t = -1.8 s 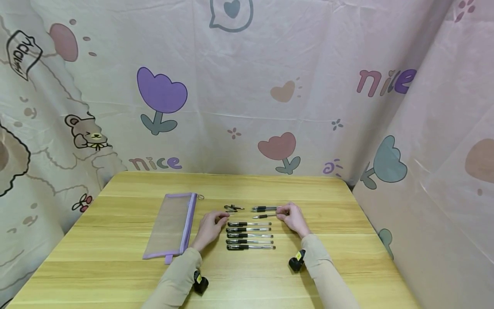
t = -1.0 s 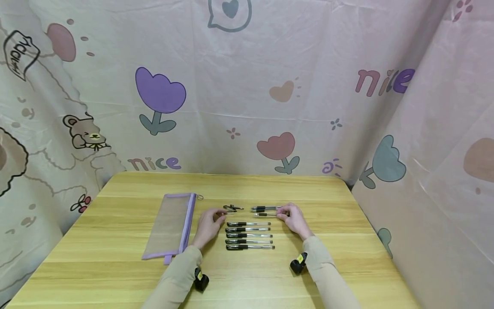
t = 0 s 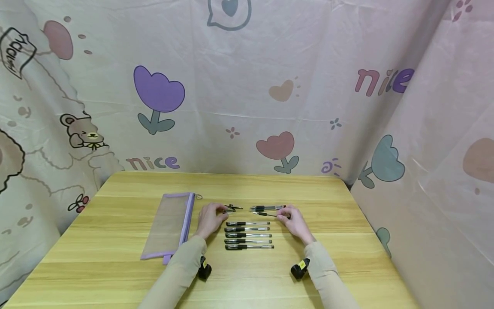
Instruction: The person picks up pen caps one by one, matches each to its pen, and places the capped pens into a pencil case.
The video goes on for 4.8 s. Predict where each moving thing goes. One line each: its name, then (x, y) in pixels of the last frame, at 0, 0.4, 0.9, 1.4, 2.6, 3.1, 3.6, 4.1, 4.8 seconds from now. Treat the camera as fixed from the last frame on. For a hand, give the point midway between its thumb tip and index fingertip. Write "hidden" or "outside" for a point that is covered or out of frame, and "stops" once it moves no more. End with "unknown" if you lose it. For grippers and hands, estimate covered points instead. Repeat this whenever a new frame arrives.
clear pen with black grip: (269, 215) (269, 215) (269, 215) (269, 214) (261, 214) (260, 215) (259, 215) (256, 215) (253, 216)
clear pen cap with black clip: (230, 210) (230, 211) (230, 211) (229, 212) (237, 215) stops
left hand: (222, 215) (223, 214) (223, 214) (221, 213) (229, 217) stops
right hand: (273, 218) (273, 218) (273, 218) (272, 217) (264, 217) (263, 217) (262, 217) (259, 217) (257, 218)

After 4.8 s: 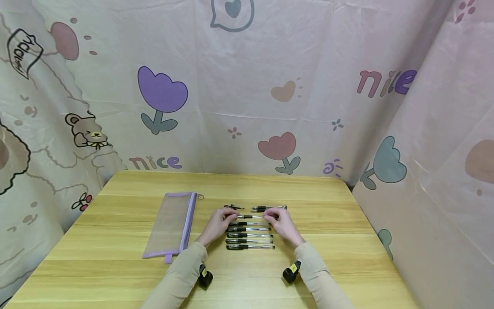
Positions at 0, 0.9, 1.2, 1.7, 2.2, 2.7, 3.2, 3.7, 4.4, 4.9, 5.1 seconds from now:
right hand: (258, 218) (257, 217) (258, 216) (261, 219) (261, 221) (261, 223) (262, 220) (269, 211) stops

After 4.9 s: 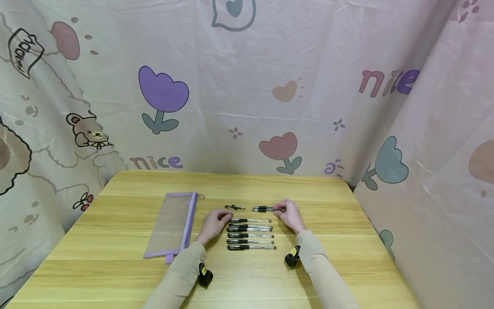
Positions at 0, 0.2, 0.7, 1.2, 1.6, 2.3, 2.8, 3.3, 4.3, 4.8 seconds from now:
clear pen cap with black clip: (229, 207) (229, 207) (229, 207) (229, 207) (230, 207) (229, 208) (229, 209) (230, 210) (240, 211) (241, 211)

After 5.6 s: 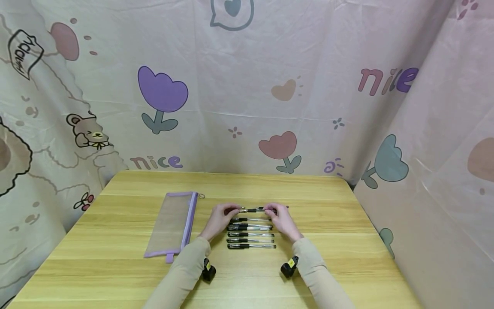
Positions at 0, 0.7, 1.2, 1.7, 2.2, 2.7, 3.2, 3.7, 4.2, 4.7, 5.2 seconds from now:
clear pen cap with black clip: (242, 210) (241, 211) (239, 212) (239, 213) (238, 212) (235, 212) stops
left hand: (235, 212) (236, 213) (234, 214) (234, 215) (233, 214) (229, 214) (229, 214) (228, 214) (228, 214) (227, 212) (223, 210)
right hand: (260, 213) (256, 214) (255, 214) (255, 215) (254, 214) (259, 214) (263, 217) (262, 218) (262, 218) (264, 214) (270, 207)

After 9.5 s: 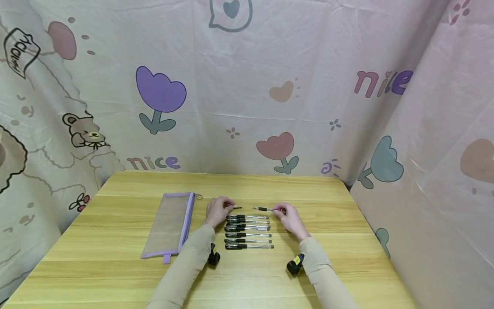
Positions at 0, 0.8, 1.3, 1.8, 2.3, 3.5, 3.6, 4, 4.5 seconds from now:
clear pen with black grip: (269, 209) (263, 208) (261, 208) (257, 209) (260, 208) (256, 209) stops
right hand: (269, 213) (263, 211) (260, 211) (256, 211) (260, 210) (255, 212) stops

